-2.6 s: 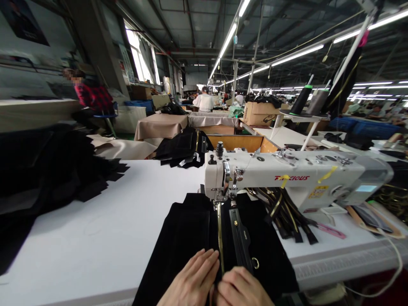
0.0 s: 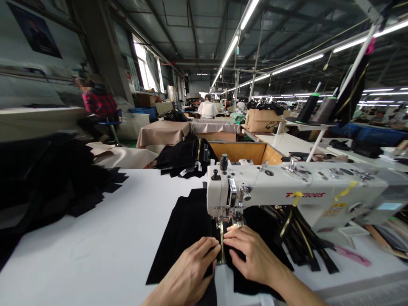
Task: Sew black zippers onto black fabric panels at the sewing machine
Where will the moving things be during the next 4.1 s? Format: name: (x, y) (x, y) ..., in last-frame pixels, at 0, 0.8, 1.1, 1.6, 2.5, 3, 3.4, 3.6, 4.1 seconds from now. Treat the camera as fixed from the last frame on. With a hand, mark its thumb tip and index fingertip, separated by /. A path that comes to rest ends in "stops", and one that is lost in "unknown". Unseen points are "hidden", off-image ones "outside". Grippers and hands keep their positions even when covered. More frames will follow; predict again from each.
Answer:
black fabric panel with gold-toothed zipper: (218, 236) (217, 229) (217, 225) (216, 224) (216, 223) (215, 223) (214, 223) (214, 219) (214, 218)
left hand: (210, 262)/(227, 252) (208, 258)/(224, 249) (209, 252)/(224, 244) (211, 245)/(223, 240) (201, 252)/(221, 242) (200, 255)/(220, 245) (204, 252)/(220, 246) (204, 247)/(220, 242) (207, 241)/(220, 242)
right hand: (232, 250)/(221, 247) (231, 240)/(221, 239) (231, 236)/(221, 233) (234, 232)/(227, 231) (257, 206)/(253, 204) (240, 229)/(232, 233) (230, 245)/(223, 241) (231, 238)/(222, 235) (229, 236)/(222, 238)

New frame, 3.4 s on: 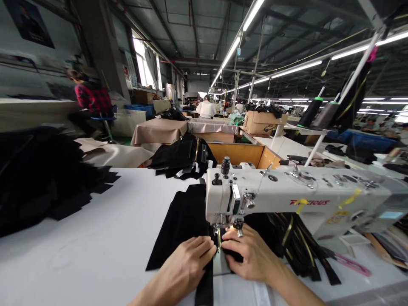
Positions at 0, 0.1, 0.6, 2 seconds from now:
left hand: (200, 262)/(218, 255) (200, 256)/(218, 250) (204, 250)/(218, 251) (206, 246)/(217, 247)
right hand: (229, 254)/(221, 250) (229, 246)/(220, 243) (228, 244)/(220, 246) (230, 243)/(219, 238)

